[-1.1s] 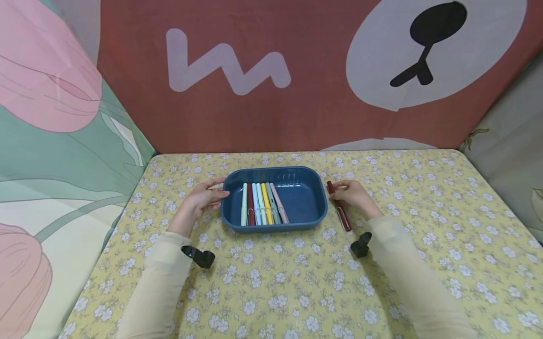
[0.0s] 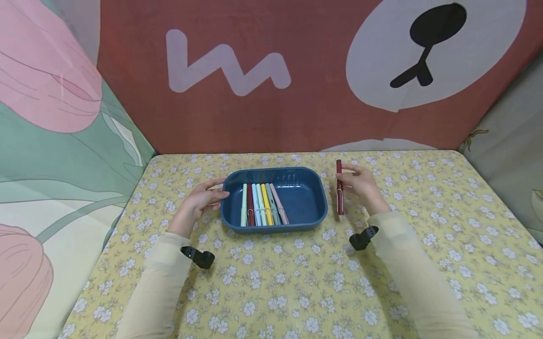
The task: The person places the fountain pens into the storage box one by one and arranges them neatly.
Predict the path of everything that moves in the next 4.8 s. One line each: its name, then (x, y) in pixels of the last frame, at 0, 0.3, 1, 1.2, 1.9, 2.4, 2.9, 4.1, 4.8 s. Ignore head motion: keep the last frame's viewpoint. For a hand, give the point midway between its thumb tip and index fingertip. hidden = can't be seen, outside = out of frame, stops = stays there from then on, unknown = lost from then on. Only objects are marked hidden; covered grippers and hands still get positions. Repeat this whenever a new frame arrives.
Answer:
dark red fountain pen: (339, 187) (339, 177) (327, 171) (318, 176) (299, 188) (292, 196) (290, 198) (288, 201) (286, 202)
right hand: (341, 169) (344, 159) (334, 154) (324, 158) (300, 170) (292, 180) (290, 185) (289, 191) (289, 194)

